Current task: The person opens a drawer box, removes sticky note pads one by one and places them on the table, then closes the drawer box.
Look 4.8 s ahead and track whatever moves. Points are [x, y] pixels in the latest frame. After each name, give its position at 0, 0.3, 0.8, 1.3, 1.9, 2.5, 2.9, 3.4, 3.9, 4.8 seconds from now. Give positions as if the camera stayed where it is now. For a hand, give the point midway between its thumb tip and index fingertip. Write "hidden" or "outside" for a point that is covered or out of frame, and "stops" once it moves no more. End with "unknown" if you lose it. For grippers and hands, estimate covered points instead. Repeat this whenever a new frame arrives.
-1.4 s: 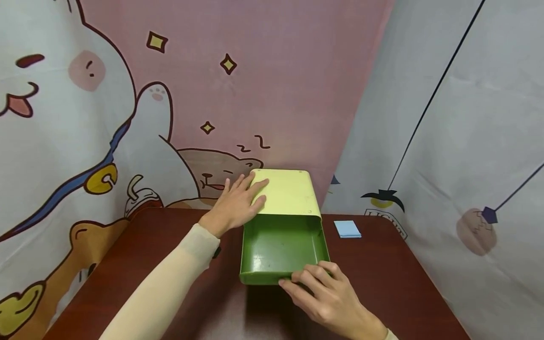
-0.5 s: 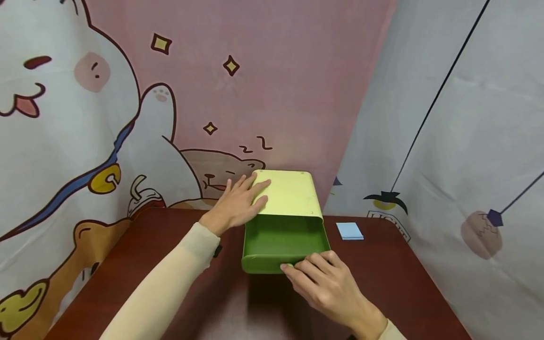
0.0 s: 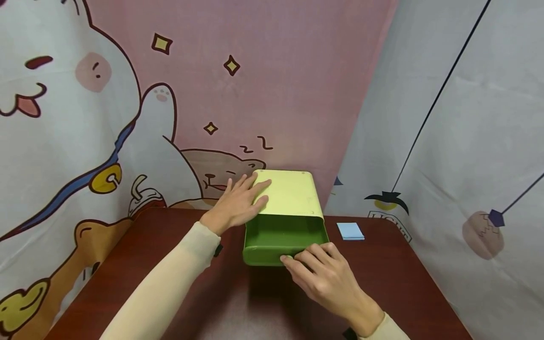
green drawer with round knob: [285, 243] [284, 241] [284, 236] [283, 233] [283, 228] stops
right hand: [293, 262] [291, 259] [291, 252] [288, 249] [286, 240] [287, 235] [287, 232] [287, 232] [286, 245] [284, 250]

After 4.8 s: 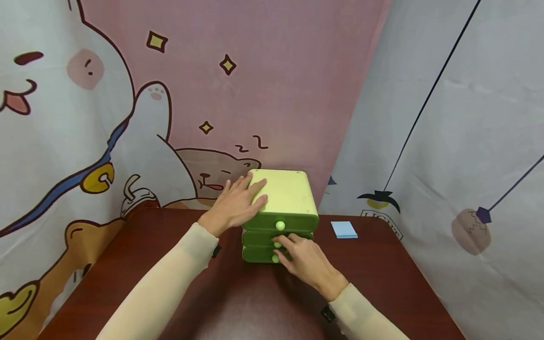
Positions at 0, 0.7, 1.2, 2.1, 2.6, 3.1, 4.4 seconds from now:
green drawer with round knob: [274, 240] [276, 239] [275, 239] [276, 243] [276, 244] [278, 247] [280, 253]
right hand: [280, 249] [281, 248] [281, 248] [281, 252] [281, 256] [281, 260] [283, 271]

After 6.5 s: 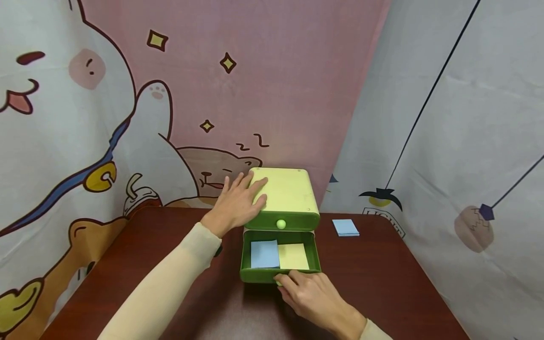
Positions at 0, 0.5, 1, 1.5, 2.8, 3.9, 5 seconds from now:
right hand: [283, 284] [283, 286] [284, 291] [283, 297] [282, 305] [289, 292] [280, 266]

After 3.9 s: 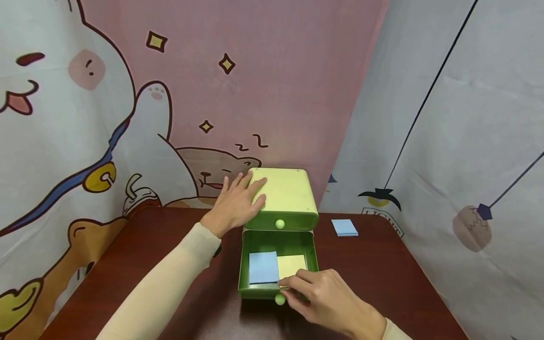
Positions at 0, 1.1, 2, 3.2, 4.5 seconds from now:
right hand: [288, 292] [279, 266] [267, 265] [262, 276] [263, 275]

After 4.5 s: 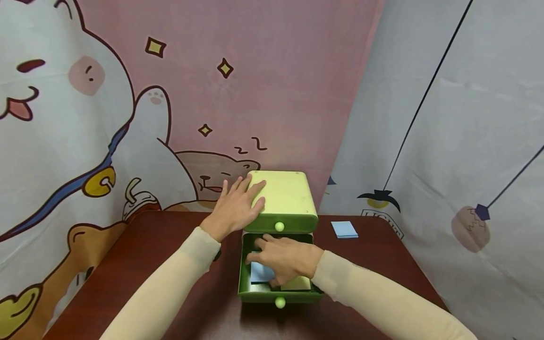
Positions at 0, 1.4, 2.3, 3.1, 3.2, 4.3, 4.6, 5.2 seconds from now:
blue sticky note pad: [263, 270] [265, 260] [271, 245] [290, 231] [292, 230] [325, 219] [328, 216] [337, 220]
right hand: [263, 277] [265, 270] [272, 255] [289, 235] [291, 233] [328, 217] [333, 219] [342, 221]

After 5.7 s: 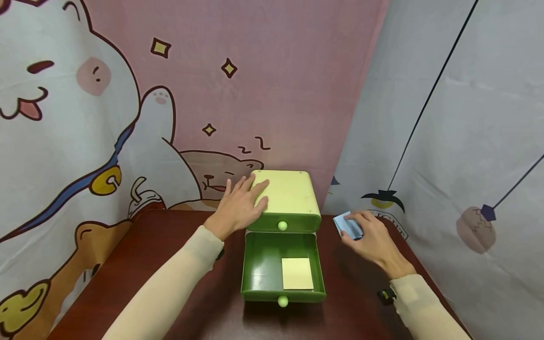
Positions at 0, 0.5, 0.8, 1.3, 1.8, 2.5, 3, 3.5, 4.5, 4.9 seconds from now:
blue sticky note pad: [346, 226] [350, 230] [352, 233] [353, 238] [353, 242] stops
right hand: [351, 226] [355, 231] [357, 234] [358, 241] [359, 247] [359, 248] [355, 247] [358, 249] [357, 241] [352, 236]

